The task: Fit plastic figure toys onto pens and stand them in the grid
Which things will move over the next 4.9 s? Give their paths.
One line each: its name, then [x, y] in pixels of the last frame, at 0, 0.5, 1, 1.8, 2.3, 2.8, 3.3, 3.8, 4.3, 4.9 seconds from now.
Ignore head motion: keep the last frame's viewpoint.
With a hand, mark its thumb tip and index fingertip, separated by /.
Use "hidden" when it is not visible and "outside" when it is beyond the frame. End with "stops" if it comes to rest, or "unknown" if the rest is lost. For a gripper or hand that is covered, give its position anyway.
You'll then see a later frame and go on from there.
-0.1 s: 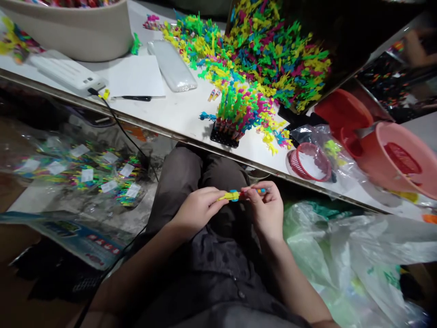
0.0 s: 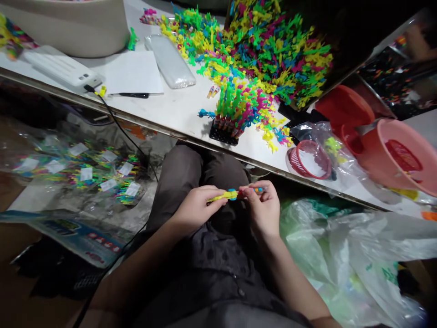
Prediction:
yellow and blue plastic figure toy: [227, 195] [226, 198] [221, 179] [242, 164] [243, 167] [243, 165] [284, 152] [323, 134] [309, 130] hidden
small red pen with blue tip: [249, 192] [246, 194] [248, 181] [262, 183] [264, 183] [258, 184] [275, 179] [298, 158] [299, 148] hidden
left hand: [228, 201]/[231, 200] [228, 201]/[228, 207] [208, 159]/[214, 145] [260, 177]/[253, 170] [260, 174]/[253, 174] [262, 172]/[253, 174] [227, 147]/[233, 141] [217, 153]/[225, 148] [217, 153]/[226, 149] [216, 151]/[229, 149]
right hand: [246, 189]/[254, 188] [241, 191]/[248, 190] [244, 180]/[248, 182] [262, 186]/[255, 178] [264, 191]/[261, 181] [257, 190]/[257, 179] [277, 178]/[269, 172] [310, 156]/[292, 152] [307, 136]/[298, 132] [257, 136]/[257, 138]

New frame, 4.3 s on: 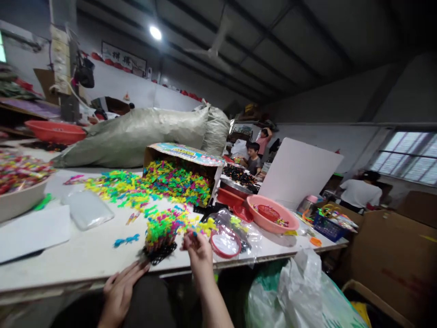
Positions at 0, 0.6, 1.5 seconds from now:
right hand: [187, 233]/[187, 230] [171, 241]/[174, 241] [168, 242]/[171, 243]

